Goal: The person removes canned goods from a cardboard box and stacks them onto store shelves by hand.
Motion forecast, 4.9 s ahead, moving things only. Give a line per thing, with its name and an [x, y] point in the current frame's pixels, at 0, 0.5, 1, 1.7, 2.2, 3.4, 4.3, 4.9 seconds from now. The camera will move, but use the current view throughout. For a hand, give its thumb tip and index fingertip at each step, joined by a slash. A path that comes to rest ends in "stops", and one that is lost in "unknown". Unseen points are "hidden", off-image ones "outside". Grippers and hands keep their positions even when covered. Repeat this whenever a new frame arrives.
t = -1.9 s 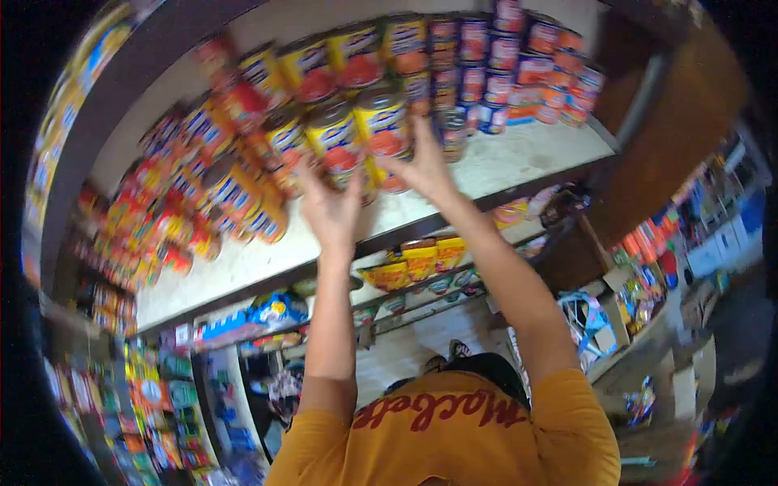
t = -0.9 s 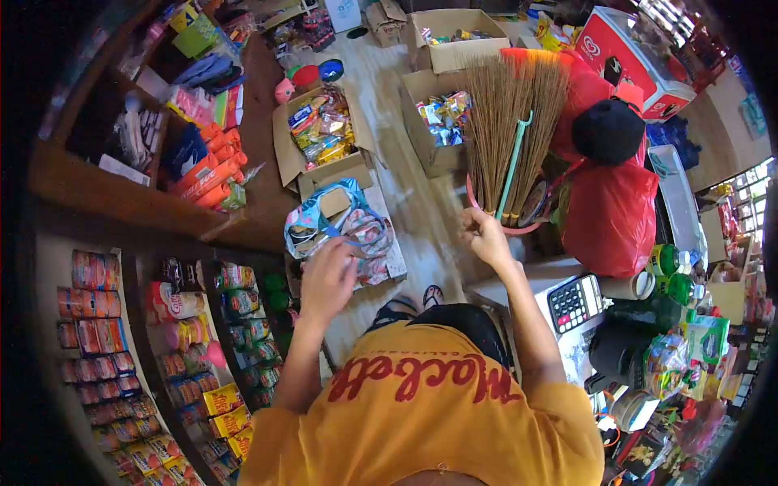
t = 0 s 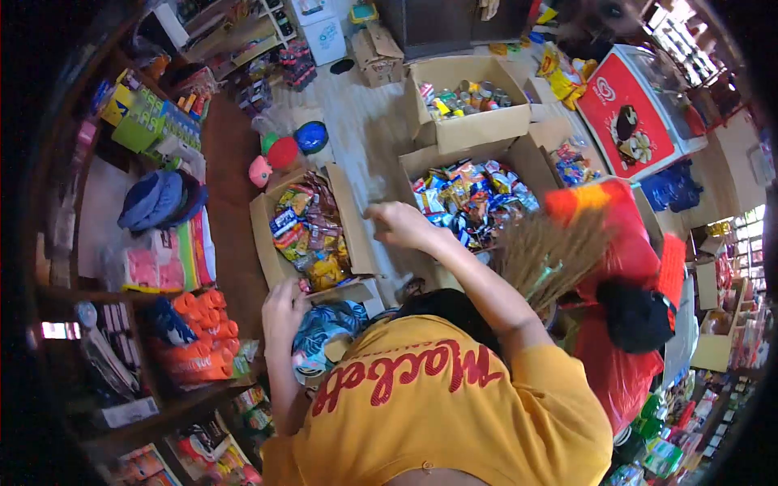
orange Argentina meat loaf can: hidden hidden [471, 89] [471, 89] [475, 88] [468, 91] [430, 75] [430, 71]
left hand: [301, 295]/[295, 282] [292, 184]/[288, 176] [361, 80]/[364, 73] [425, 65]/[431, 61] [424, 72]/[438, 67] [425, 69]/[435, 68] [425, 79]/[440, 73] [427, 75]/[439, 68]
right hand: [378, 236]/[369, 217] [385, 142]/[382, 135] [431, 119]/[434, 116] [424, 100]/[430, 100] [460, 86]/[466, 85] [462, 91]/[471, 87] [435, 81]/[430, 86] [468, 89]/[476, 81]

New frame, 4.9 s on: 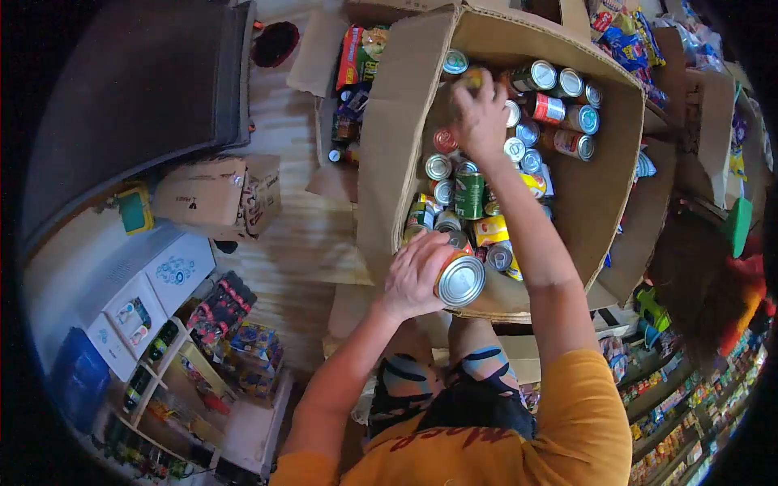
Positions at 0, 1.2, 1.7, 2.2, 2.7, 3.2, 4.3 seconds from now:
orange Argentina meat loaf can: [455, 276] [468, 265] [455, 260] [409, 291] [415, 281] [419, 277] [407, 283]
yellow Argentina corned beef can: [477, 83] [517, 132] [506, 234] [484, 285] [486, 269] [490, 266] [483, 275]
small green can with silver lid: [535, 77] [535, 77] [535, 77] [530, 75] [473, 91] [467, 117] [467, 117]
left hand: [457, 283]/[452, 248] [481, 297]/[463, 235] [424, 280]/[497, 220] [346, 309]/[441, 269] [340, 288]/[445, 273] [344, 288]/[450, 274] [367, 287]/[443, 285]
right hand: [461, 120]/[457, 88] [545, 121]/[515, 111] [526, 186]/[494, 207] [525, 70]/[547, 57] [466, 113]/[461, 98] [506, 85]/[511, 66] [495, 85]/[530, 73]

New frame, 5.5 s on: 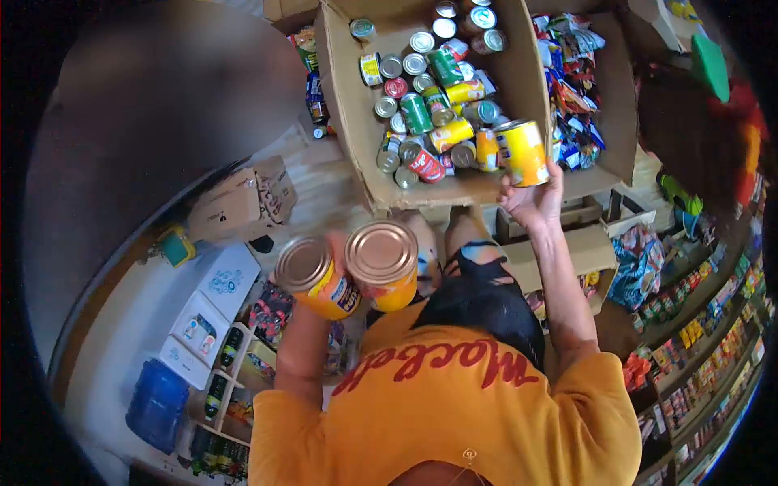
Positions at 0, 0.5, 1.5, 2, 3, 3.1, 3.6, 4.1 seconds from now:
orange Argentina meat loaf can: [316, 277] [351, 354] [740, 354] hidden hidden hidden [767, 263] [757, 284]
yellow Argentina corned beef can: [384, 265] [440, 338] [726, 359] hidden hidden hidden [761, 267] [749, 292]
yellow Argentina corned beef can: [521, 153] [628, 293] [698, 392] [733, 344] hidden hidden [741, 352] [724, 387]
left hand: [299, 260]/[369, 227] [273, 343]/[387, 308] unknown
right hand: [553, 159]/[515, 154] [638, 311]/[607, 266] [683, 399]/[697, 374] [725, 351]/[730, 329] unknown

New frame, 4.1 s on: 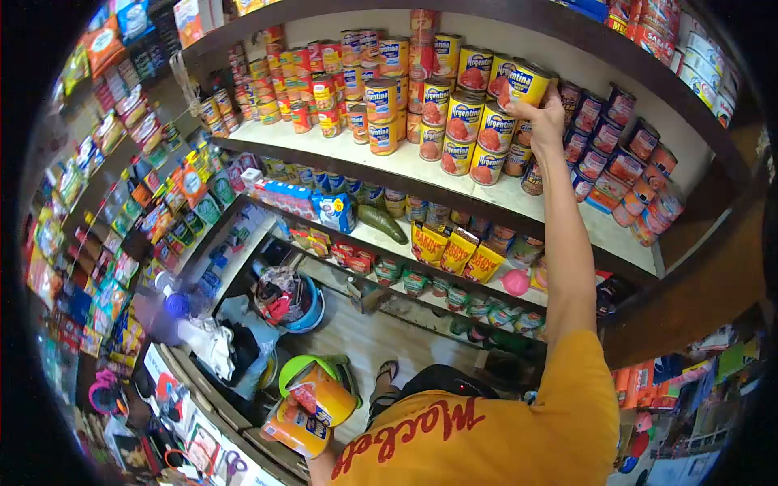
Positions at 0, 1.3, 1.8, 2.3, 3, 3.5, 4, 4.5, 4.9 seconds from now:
orange Argentina meat loaf can: [297, 429] [312, 300] [316, 290] [313, 276] [355, 225] [373, 181] [406, 160] [418, 151] [407, 152]
yellow Argentina corned beef can: [322, 394] [356, 273] [360, 266] [355, 259] [395, 209] [452, 187] [488, 199] [495, 190] [470, 175]
yellow Argentina corned beef can: [521, 87] [505, 86] stops
left hand: [266, 429]/[294, 401] [269, 289]/[322, 262] [277, 280]/[324, 257] [304, 258]/[323, 251] [313, 204]/[364, 194] [391, 202]/[384, 165] [411, 192]/[397, 126] [425, 155]/[437, 133] [445, 190]/[465, 142]
right hand: [509, 104]/[528, 75] [493, 105]/[515, 91] [492, 107]/[517, 93] [481, 145]/[522, 115] [384, 217]/[397, 177] [472, 179]/[445, 170] [511, 183]/[470, 175] [519, 194]/[487, 171] [466, 201]/[482, 155]

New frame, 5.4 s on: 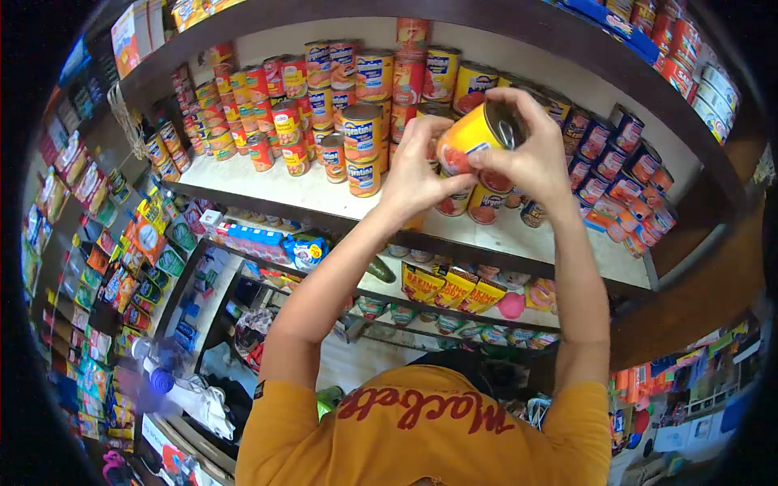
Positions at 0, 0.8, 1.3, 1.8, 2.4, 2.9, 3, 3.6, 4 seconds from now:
orange Argentina meat loaf can: [412, 216] [412, 216] [412, 216] [412, 216] [412, 216] [412, 216] [402, 202] stops
yellow Argentina corned beef can: [479, 137] [475, 106] stops
left hand: [472, 180]/[448, 123] [484, 151]/[449, 116] [482, 141]/[450, 127] [486, 138]/[453, 129] [483, 146]/[453, 132] [361, 171]/[339, 153] [367, 170]/[338, 147] [375, 157]/[337, 132] [375, 157]/[340, 133]
right hand: [475, 154]/[489, 100] [474, 107]/[469, 70] [509, 142]/[546, 123] [500, 145]/[528, 139] [496, 160]/[533, 143] [417, 218]/[432, 184] [401, 224]/[424, 179] [394, 223]/[419, 174] [399, 217]/[418, 181]

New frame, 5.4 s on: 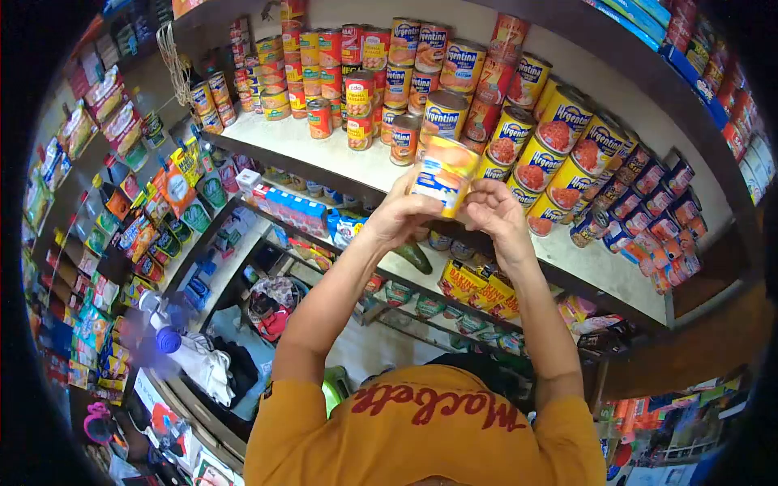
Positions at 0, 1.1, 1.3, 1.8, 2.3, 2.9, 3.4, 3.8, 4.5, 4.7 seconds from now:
orange Argentina meat loaf can: [444, 176] [471, 75] [461, 73] [453, 72] [456, 74] stops
left hand: [441, 205]/[446, 170] [451, 137]/[420, 90] [456, 137]/[430, 100] [453, 137]/[425, 92] [452, 139]/[427, 89] [453, 138]/[432, 95] [440, 153]/[420, 109] [430, 156]/[417, 119] [428, 156]/[413, 117] [437, 154]/[412, 117]
right hand: [472, 206]/[473, 188] [450, 80]/[474, 65] [435, 83]/[461, 67] [427, 93]/[464, 74] [432, 100]/[469, 83] [436, 104]/[465, 86] [430, 121]/[460, 103] [425, 145]/[454, 125] [425, 145]/[454, 122] [429, 128]/[462, 109]

